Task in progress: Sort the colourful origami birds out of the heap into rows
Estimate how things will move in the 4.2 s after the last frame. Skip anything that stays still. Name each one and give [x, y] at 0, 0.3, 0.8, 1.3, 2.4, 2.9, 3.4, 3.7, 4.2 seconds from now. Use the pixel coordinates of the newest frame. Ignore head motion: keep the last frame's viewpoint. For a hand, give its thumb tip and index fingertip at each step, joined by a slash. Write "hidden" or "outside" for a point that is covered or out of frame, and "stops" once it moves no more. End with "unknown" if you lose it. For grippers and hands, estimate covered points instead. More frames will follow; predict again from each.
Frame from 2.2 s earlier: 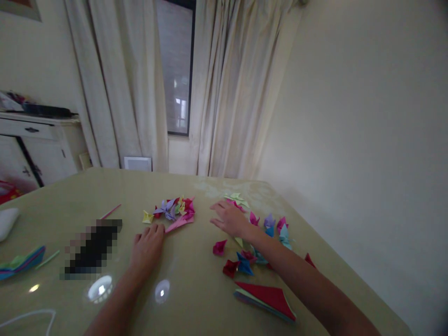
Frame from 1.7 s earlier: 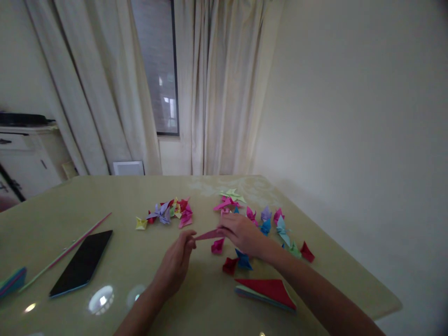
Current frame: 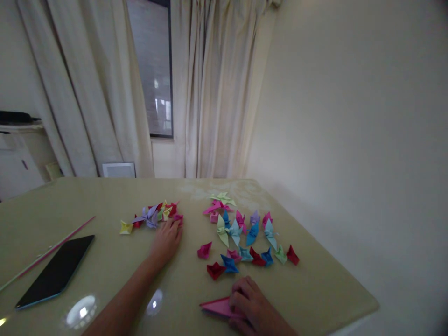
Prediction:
pink paper plane: [221, 306] [214, 313] [227, 311] stops
magenta origami crane: [177, 217] [181, 223] [205, 228] [205, 228] [202, 222] [209, 222] stops
pink paper plane: hidden hidden [174, 224] [174, 224] [176, 224] [187, 213] [226, 248] [244, 296] [214, 297]
left hand: [180, 228]/[183, 224] [178, 226]/[183, 224] [196, 235]/[201, 233] [194, 238]/[201, 239] [174, 232]/[176, 229] [182, 226]/[186, 222] [174, 223]/[174, 209] [173, 221]/[175, 219] [176, 225]/[177, 223]
right hand: [230, 324]/[230, 314] outside/[225, 322] [225, 276]/[225, 261] [199, 238]/[197, 230] [204, 219]/[204, 221] [192, 217]/[195, 213] [211, 242]/[219, 244] [222, 275]/[232, 280] [214, 299]/[231, 293]

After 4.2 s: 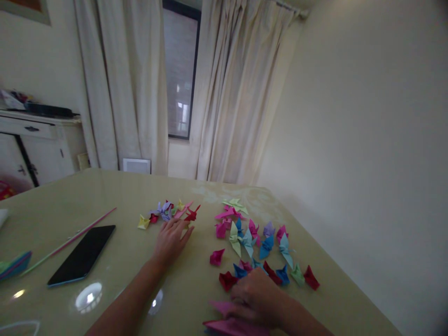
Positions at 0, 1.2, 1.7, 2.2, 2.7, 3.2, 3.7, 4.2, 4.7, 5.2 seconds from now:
pink paper plane: [227, 309] [239, 305] stops
red origami crane: [193, 214] [220, 238] [214, 240] [224, 241] [224, 238] stops
small yellow origami: hidden [192, 225] [194, 228] [200, 226] [214, 236] [214, 269] stops
lavender origami crane: [166, 217] [166, 217] [166, 217] [166, 217] [166, 217] [172, 219] [206, 232] [205, 245] [208, 233] [209, 236]
small yellow origami: [143, 222] [143, 222] [143, 222] [143, 222] [143, 222] [143, 222] [143, 222] [143, 222] [143, 222] [153, 225]
left hand: [190, 227]/[191, 224] [191, 230]/[195, 224] [189, 229]/[190, 230] [195, 228]/[195, 229] [191, 227]/[192, 220] [172, 224]/[173, 222] [202, 233]/[201, 235] [200, 238]/[204, 235] [200, 234]/[200, 232] [156, 224]/[152, 224]
right hand: [225, 311]/[243, 307] [219, 230]/[218, 232] [218, 233]/[219, 234] [224, 230]/[223, 230] [215, 236]/[214, 237] [211, 263]/[212, 261] [209, 230]/[205, 223] [206, 233]/[203, 227] [208, 231]/[208, 233] [213, 227]/[211, 229]

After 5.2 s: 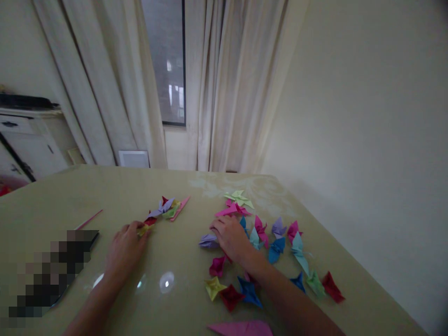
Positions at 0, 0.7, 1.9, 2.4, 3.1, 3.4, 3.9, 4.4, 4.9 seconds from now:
small yellow origami: [143, 230] [202, 237] [374, 291] [343, 281] [336, 280] stops
small red origami: [150, 221] [150, 221] [166, 229] [203, 252] [217, 267] stops
lavender origami crane: [162, 208] [162, 208] [162, 208] [162, 208] [162, 208] [164, 207] [172, 222] [204, 235] [212, 229]
left hand: [147, 228]/[144, 227] [192, 237]/[193, 236] [169, 230]/[169, 229] [199, 250]/[203, 252] [163, 223]/[165, 211] [162, 216]/[166, 213] [164, 221]/[167, 220] [191, 238]/[199, 232] [173, 225]/[177, 224]
right hand: [212, 229]/[211, 231] [198, 243]/[194, 237] [376, 288]/[378, 293] [345, 278]/[345, 281] [308, 244]/[304, 244] [239, 225]/[230, 225] [187, 267]/[194, 263] [208, 231]/[202, 228] [221, 225]/[214, 224]

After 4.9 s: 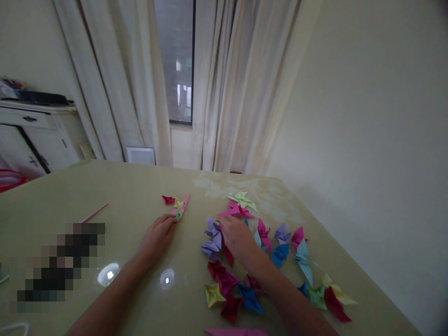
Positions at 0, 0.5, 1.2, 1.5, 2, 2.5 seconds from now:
small green origami: [178, 215] [212, 238] [205, 291] stops
small yellow origami: [178, 203] [178, 203] [180, 204] [187, 203] [222, 234] [196, 271]
left hand: [174, 223]/[179, 223] [203, 255]/[211, 255] [182, 210]/[185, 209] [190, 205]/[192, 206] [195, 208]/[198, 205] [179, 208]/[181, 205]
right hand: [222, 226]/[216, 225] [216, 238]/[212, 237] [208, 270]/[202, 262] [216, 230]/[213, 216] [223, 226]/[218, 224] [209, 266]/[207, 269]

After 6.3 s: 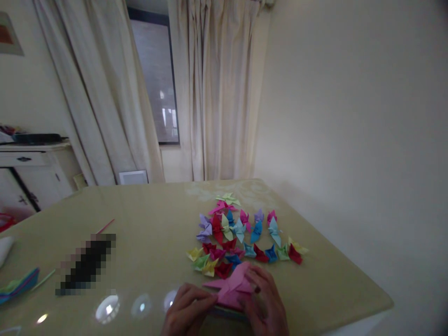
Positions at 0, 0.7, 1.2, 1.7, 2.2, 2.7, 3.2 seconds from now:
pink paper plane: [232, 298] [232, 298] [234, 302] [234, 302] [240, 297] [245, 289] [234, 290]
pink paper plane: [217, 284] [235, 281] [231, 285] [232, 284] [233, 281] [235, 265] [230, 280]
pink paper plane: [237, 283] [260, 268] [248, 280] [250, 279] [246, 276] [262, 285] [242, 281]
left hand: [209, 309]/[219, 299] [216, 298]/[220, 291] [217, 303]/[221, 303] [211, 303]/[224, 297] [217, 306]/[223, 290] [203, 308]/[222, 286] [204, 298]/[217, 285]
right hand: [244, 293]/[246, 272] [264, 281]/[260, 271] [255, 281]/[250, 275] [255, 284]/[248, 276] [256, 285]/[249, 277] [261, 284]/[255, 275] [253, 288]/[243, 276]

